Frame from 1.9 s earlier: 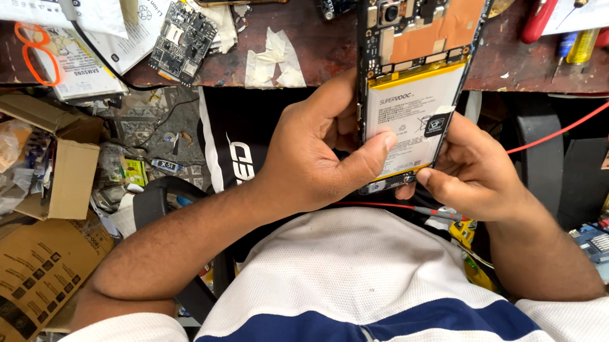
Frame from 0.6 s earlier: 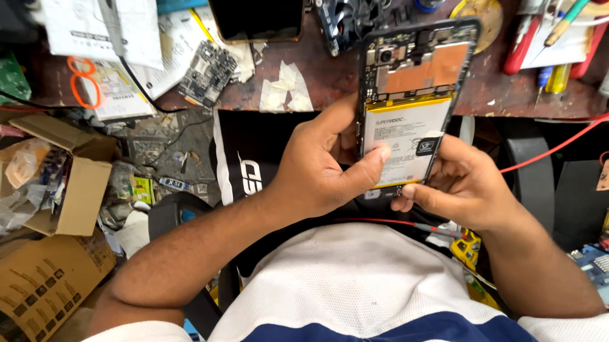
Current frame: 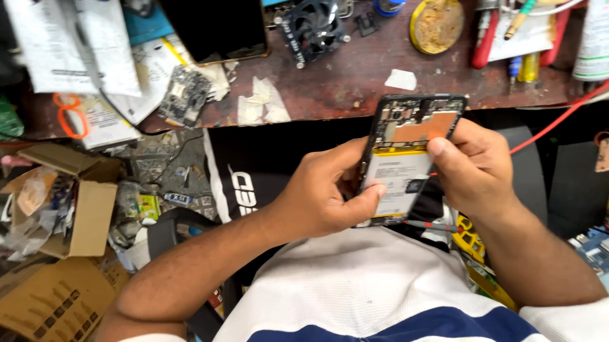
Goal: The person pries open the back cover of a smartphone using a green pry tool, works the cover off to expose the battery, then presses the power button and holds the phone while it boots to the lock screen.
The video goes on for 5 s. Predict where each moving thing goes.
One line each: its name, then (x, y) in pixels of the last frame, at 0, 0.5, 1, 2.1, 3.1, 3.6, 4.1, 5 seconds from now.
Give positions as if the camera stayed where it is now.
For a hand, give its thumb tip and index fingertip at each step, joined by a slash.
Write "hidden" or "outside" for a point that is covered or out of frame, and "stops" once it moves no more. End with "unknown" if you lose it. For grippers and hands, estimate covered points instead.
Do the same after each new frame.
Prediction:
black Realme smartphone with exposed battery: (407, 157) (382, 122) (374, 172) (393, 187) (353, 121) stops
left hand: (378, 192)/(391, 140) (367, 180)/(361, 112) (366, 191)/(371, 182) (354, 212)/(368, 164) (315, 135)/(314, 109) (299, 123)/(312, 101) (300, 125)/(313, 102) (302, 128)/(317, 98)
right hand: (437, 144)/(417, 133) (385, 192)/(412, 91) (403, 204)/(373, 137) (420, 180)/(368, 142) (458, 90)/(381, 110) (434, 102)/(375, 126) (432, 104)/(374, 126) (436, 101)/(380, 124)

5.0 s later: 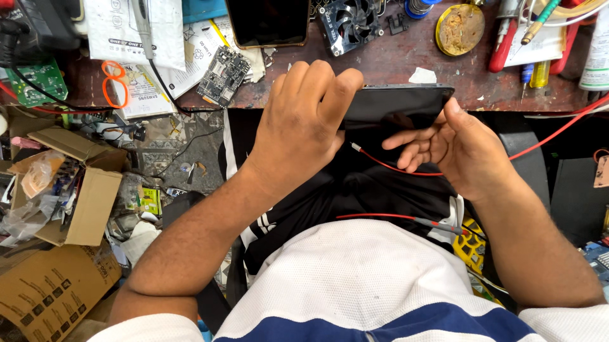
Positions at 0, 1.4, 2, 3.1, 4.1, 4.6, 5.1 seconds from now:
black Realme smartphone with exposed battery: (377, 107) (410, 77) (409, 74) (408, 77) stops
left hand: (331, 113)/(355, 79) (350, 109)/(344, 48) (349, 109)/(338, 26) (351, 107)/(348, 39) (354, 110)/(348, 37) (355, 111)/(350, 41) (357, 110)/(350, 42)
right hand: (456, 98)/(399, 119) (499, 75)/(445, 88) (514, 69)/(439, 85) (457, 93)/(442, 92) (451, 90)/(431, 88) (453, 93)/(432, 86) (450, 95)/(430, 91)

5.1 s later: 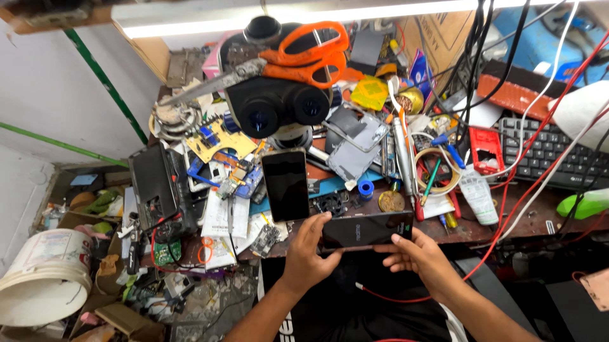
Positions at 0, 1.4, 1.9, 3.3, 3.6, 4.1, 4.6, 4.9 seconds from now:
right hand: (397, 237)/(390, 236) (404, 252)/(393, 234) stops

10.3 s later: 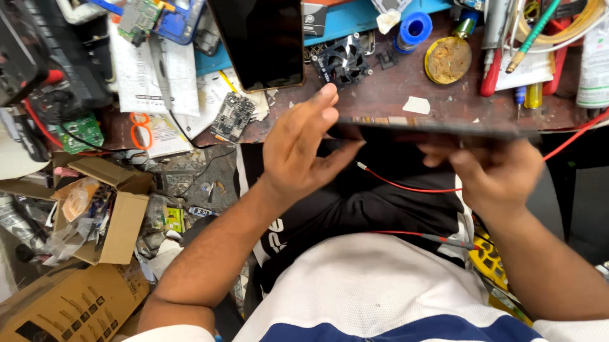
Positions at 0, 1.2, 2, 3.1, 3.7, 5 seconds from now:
black Realme smartphone with exposed battery: (423, 133) (377, 198) (376, 200) (377, 198) (375, 192) (381, 174)
left hand: (358, 134)/(331, 106) (315, 197)/(347, 122) (323, 204)/(351, 130) (340, 205)/(358, 123) (323, 186)/(347, 107) (402, 217)/(356, 117)
right hand: (455, 158)/(457, 131) (403, 232)/(395, 239) (392, 233)/(399, 230) (393, 232)/(388, 236) (406, 231)/(401, 232) (433, 176)/(381, 164)

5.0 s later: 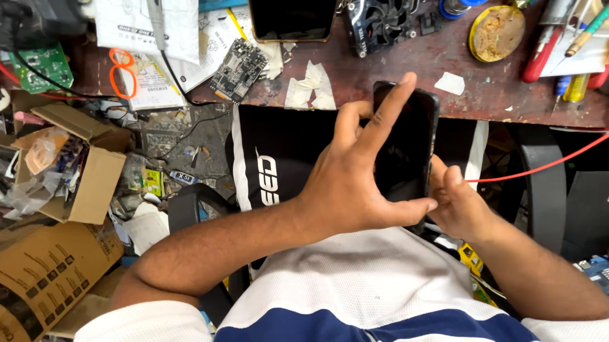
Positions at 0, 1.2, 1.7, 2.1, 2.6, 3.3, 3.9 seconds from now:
black Realme smartphone with exposed battery: (403, 157) (425, 169) (421, 167) (416, 167) (418, 168) (427, 169) (442, 163)
left hand: (425, 208)/(399, 86) (422, 233)/(443, 103) (421, 227)/(439, 108) (425, 224)/(437, 109) (431, 225)/(439, 107) (432, 232)/(425, 93) (435, 227)/(407, 84)
right hand: (459, 165)/(396, 145) (454, 204)/(418, 136) (434, 201)/(411, 144) (430, 200)/(407, 151) (431, 193)/(410, 144) (464, 179)/(415, 129) (490, 168)/(416, 134)

